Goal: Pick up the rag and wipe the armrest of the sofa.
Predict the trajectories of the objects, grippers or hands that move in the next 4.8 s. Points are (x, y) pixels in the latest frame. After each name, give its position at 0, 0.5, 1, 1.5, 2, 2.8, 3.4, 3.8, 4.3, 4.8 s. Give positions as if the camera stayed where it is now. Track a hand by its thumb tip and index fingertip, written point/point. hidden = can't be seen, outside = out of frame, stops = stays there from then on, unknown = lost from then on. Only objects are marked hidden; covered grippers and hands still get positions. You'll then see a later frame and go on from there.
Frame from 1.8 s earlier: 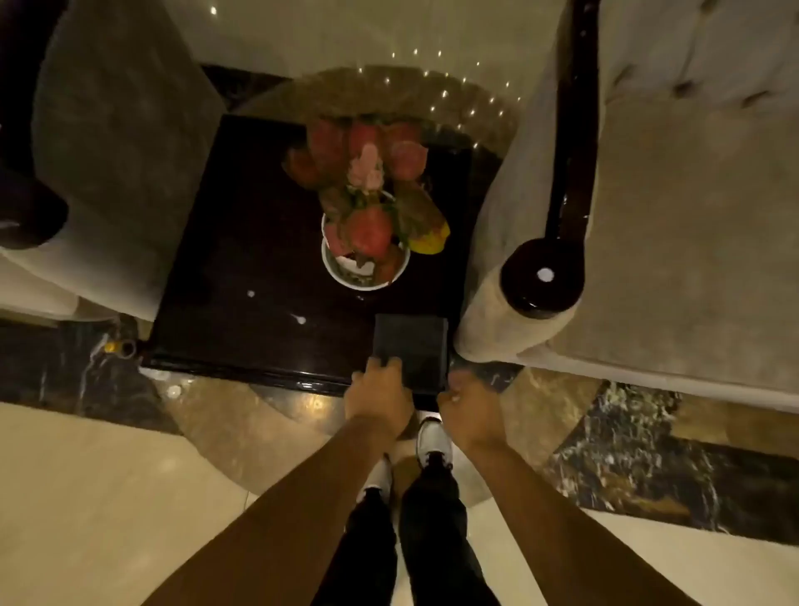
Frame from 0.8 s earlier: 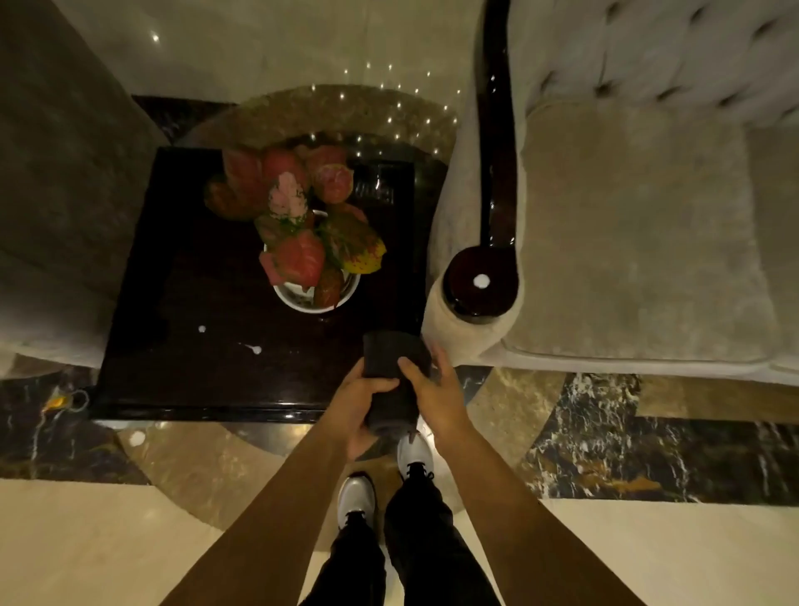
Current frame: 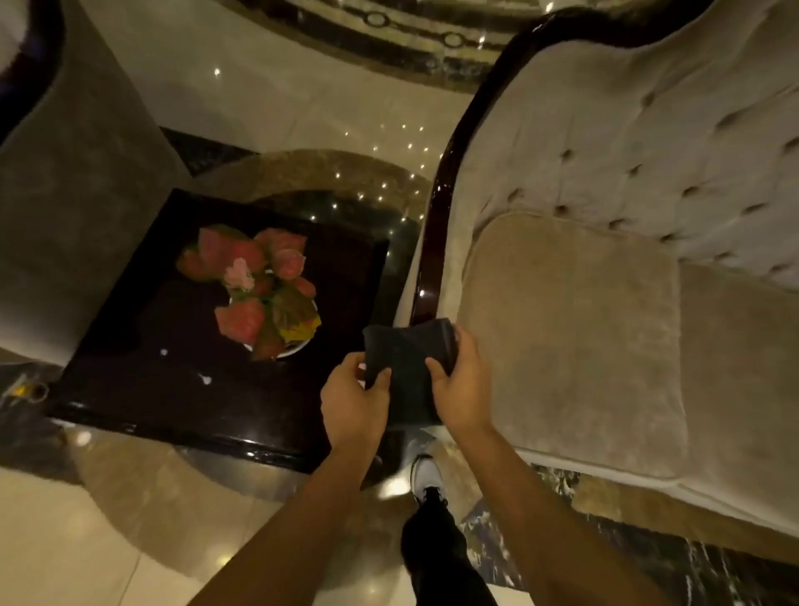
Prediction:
dark gray rag: (409, 371) (404, 352) (425, 321) (399, 360) (425, 320) (435, 298) (440, 267) (442, 211) (478, 129) (501, 87)
left hand: (387, 369)/(377, 361) (360, 378)/(363, 361) (422, 392)/(364, 348) (391, 385)/(374, 359) (419, 387)/(370, 356) (437, 387)/(380, 337) (460, 299)/(409, 282) (448, 268)/(423, 263) (459, 178)/(433, 166) (480, 127)/(459, 122)
right hand: (428, 360)/(447, 326) (381, 395)/(367, 356) (407, 342)/(397, 312) (378, 403)/(361, 369) (415, 351)/(400, 322) (400, 297)/(397, 264) (415, 263)/(398, 237) (425, 205)/(418, 179) (436, 112)/(441, 102) (477, 100)/(470, 89)

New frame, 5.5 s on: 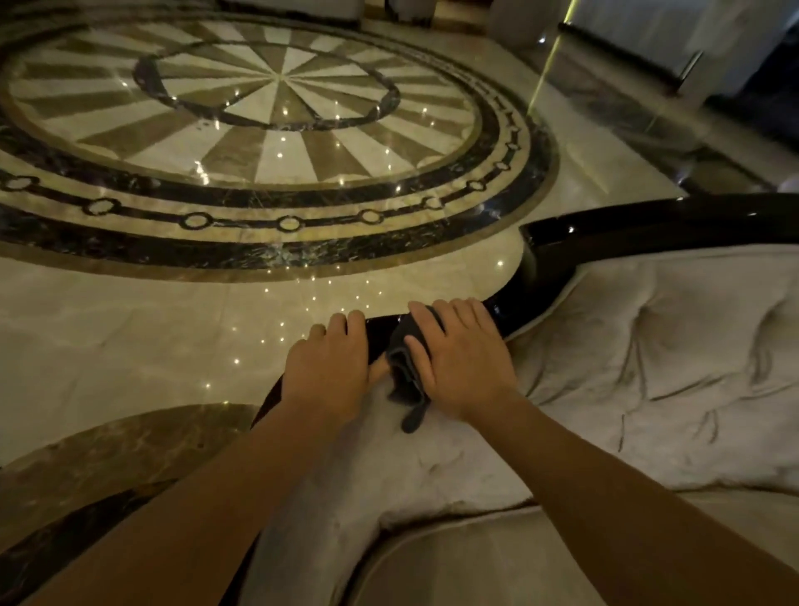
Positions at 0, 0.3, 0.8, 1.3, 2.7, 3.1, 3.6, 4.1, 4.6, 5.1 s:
dark gray rag: (418, 360) (472, 345) (535, 281) (613, 260) outside outside outside outside outside outside
left hand: (385, 348)/(357, 327) (412, 342)/(383, 326) (413, 343)/(382, 324) (414, 343)/(387, 325) (775, 189)/(723, 222) (743, 194)/(728, 227) outside outside outside outside
right hand: (412, 335)/(418, 306) (458, 332)/(463, 293) (527, 267)/(496, 234) (669, 188)/(618, 197) outside outside outside outside outside outside

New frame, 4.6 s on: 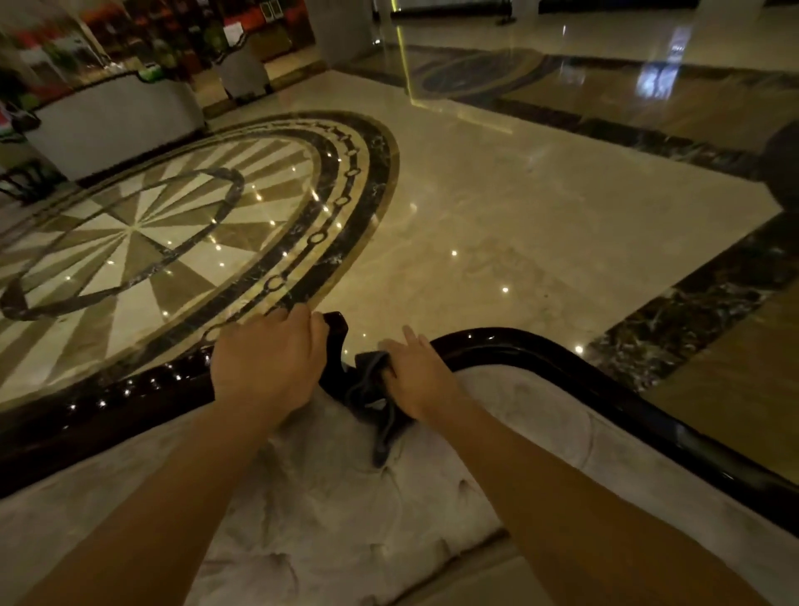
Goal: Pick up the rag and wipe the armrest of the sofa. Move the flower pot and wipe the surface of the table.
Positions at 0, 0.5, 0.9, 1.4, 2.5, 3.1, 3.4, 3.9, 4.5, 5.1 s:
dark gray rag: (378, 387) (473, 346) (570, 395) outside outside outside hidden hidden hidden hidden
left hand: (314, 325)/(301, 343) (410, 352)/(410, 330) (500, 341)/(469, 330) (771, 473)/(716, 461) outside outside unknown
right hand: (386, 359)/(379, 340) (411, 361)/(400, 333) (555, 356)/(556, 335) outside outside outside unknown

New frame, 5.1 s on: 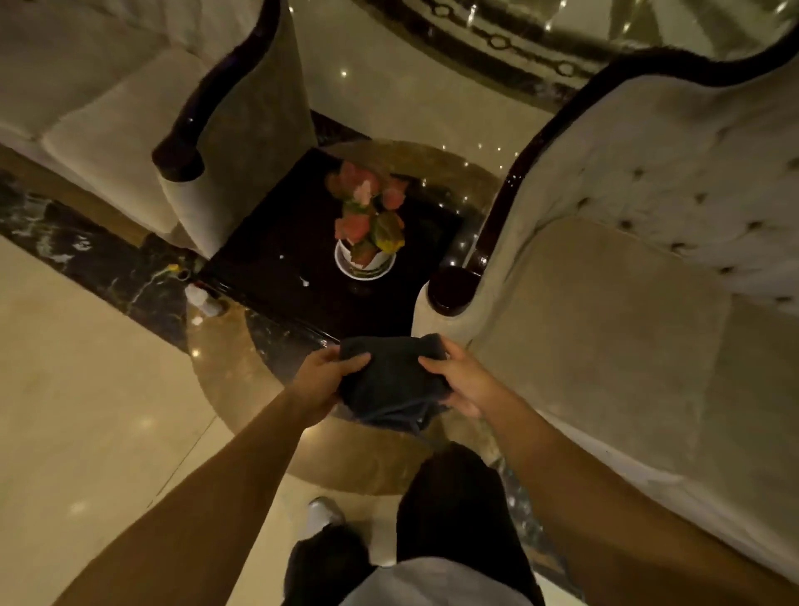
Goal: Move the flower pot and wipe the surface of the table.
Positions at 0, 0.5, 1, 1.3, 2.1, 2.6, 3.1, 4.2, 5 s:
dark gray rag: (393, 379) (367, 320) (367, 315) (363, 310) (374, 314) (401, 279) (424, 253) (381, 220) (385, 285)
white flower pot with red-leaved plant and saucer: (365, 237) (365, 237) (365, 238) (370, 235) (309, 199) (310, 200) (315, 196) (324, 182) (328, 194)
left hand: (367, 361)/(369, 354) (347, 308)/(346, 301) (343, 248)/(337, 249) (344, 249)/(346, 246) (299, 225)/(296, 222) (302, 230)/(299, 224) (304, 224)/(299, 222) (309, 211)/(308, 209) (317, 224)/(311, 216)
right hand: (416, 361)/(416, 342) (388, 316)/(396, 310) (356, 296)/(383, 287) (348, 291)/(380, 281) (369, 297)/(388, 284) (397, 265)/(415, 258) (417, 239)/(435, 233) (363, 211)/(374, 196) (370, 269)/(393, 259)

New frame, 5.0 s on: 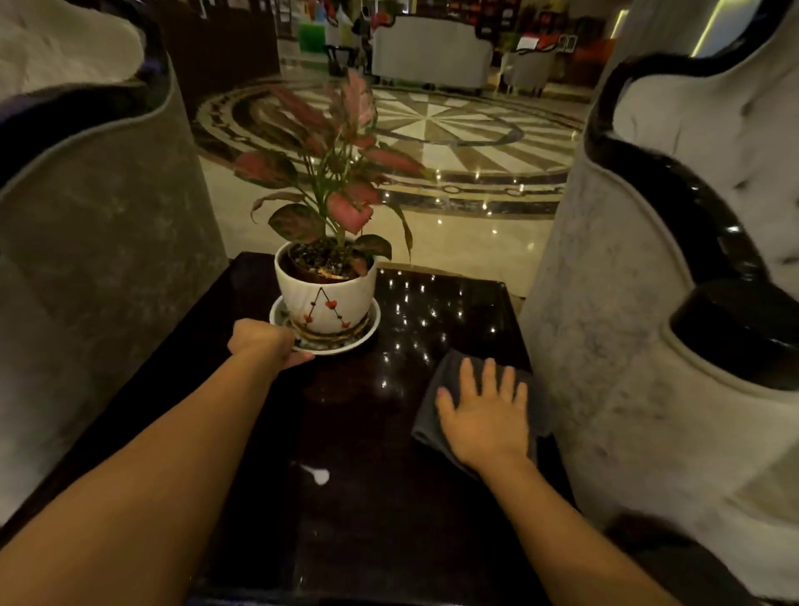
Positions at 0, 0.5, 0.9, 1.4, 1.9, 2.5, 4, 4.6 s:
dark gray rag: (481, 412) (487, 495) (376, 480) (422, 504) (339, 575) (371, 526) (248, 369) (197, 391)
white flower pot with red-leaved plant and saucer: (326, 266) (401, 297) stops
left hand: (297, 345)/(278, 338) (346, 360)/(331, 356) (203, 402)/(188, 386) (161, 482)/(142, 411) (166, 497)/(149, 419) (163, 505)/(179, 433) (189, 551)/(182, 454) outside/(321, 510)
right hand: (441, 389)/(468, 358) (440, 468)/(470, 415) (318, 455)/(376, 413) (385, 499)/(387, 437) (291, 576)/(296, 493) (319, 526)/(328, 452) (193, 371)/(213, 332) (137, 409)/(138, 369)

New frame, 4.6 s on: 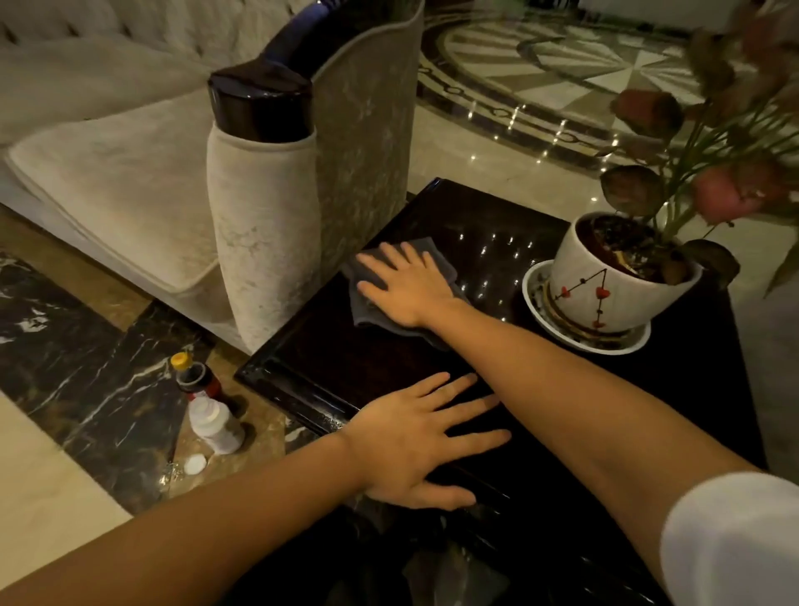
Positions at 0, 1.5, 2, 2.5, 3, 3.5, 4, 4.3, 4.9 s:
dark gray rag: (399, 287) (440, 272) (500, 439) (457, 258) (433, 226) (466, 220) (463, 249) (459, 274) (545, 465)
left hand: (471, 488)/(505, 423) (469, 435)/(485, 388) (432, 300)/(413, 267) (436, 298)/(406, 259) (447, 304)/(413, 257) (447, 304)/(410, 257) (446, 304)/(404, 263) (422, 272)/(396, 252) (456, 325)/(422, 284)
right hand: (359, 286)/(360, 255) (394, 267)/(412, 238) (438, 473)/(436, 403) (415, 246)/(429, 222) (398, 225)/(397, 211) (436, 210)/(447, 196) (422, 234)/(447, 214) (413, 260)/(446, 237) (478, 448)/(504, 385)

